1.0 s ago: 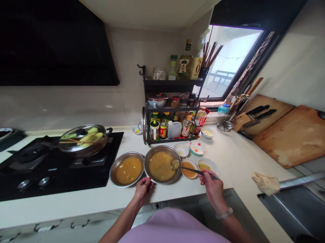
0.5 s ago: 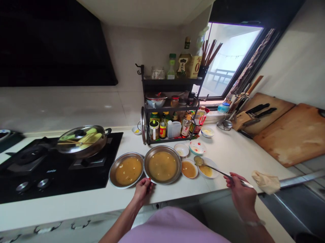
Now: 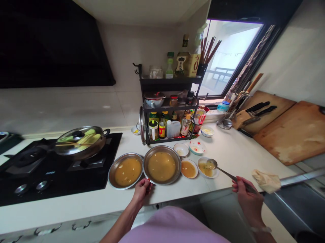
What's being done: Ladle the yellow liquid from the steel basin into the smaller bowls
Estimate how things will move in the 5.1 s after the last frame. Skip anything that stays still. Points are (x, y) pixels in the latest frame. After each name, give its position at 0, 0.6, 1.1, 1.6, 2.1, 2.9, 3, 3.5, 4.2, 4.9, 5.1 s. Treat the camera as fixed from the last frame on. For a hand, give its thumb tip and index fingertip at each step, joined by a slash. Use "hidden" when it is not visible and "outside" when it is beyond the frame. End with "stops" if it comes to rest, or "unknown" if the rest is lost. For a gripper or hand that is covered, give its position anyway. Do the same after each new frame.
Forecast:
long-handled steel ladle: (230, 175) (225, 174) (182, 169) (185, 170) (204, 169) (218, 173) (205, 172) (181, 173) (196, 174) (212, 175) (188, 172)
right hand: (238, 179)/(237, 177) (234, 175)/(234, 174) (188, 173)/(186, 170) (193, 170)/(193, 169) (217, 171)/(216, 170) (227, 186)/(222, 180) (215, 184)/(210, 178) (188, 172)/(184, 171) (208, 177)/(208, 176) (214, 190)/(211, 184) (195, 188)/(192, 181)

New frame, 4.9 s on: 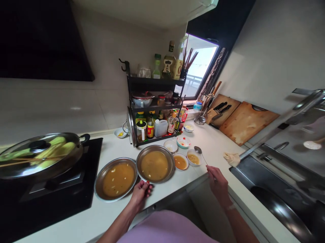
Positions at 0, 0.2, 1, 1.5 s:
long-handled steel ladle: (204, 160) (186, 162) (176, 169) (195, 161)
right hand: (208, 171)/(205, 167) (195, 173)/(191, 169) (185, 168)/(185, 168) (207, 162)/(206, 162)

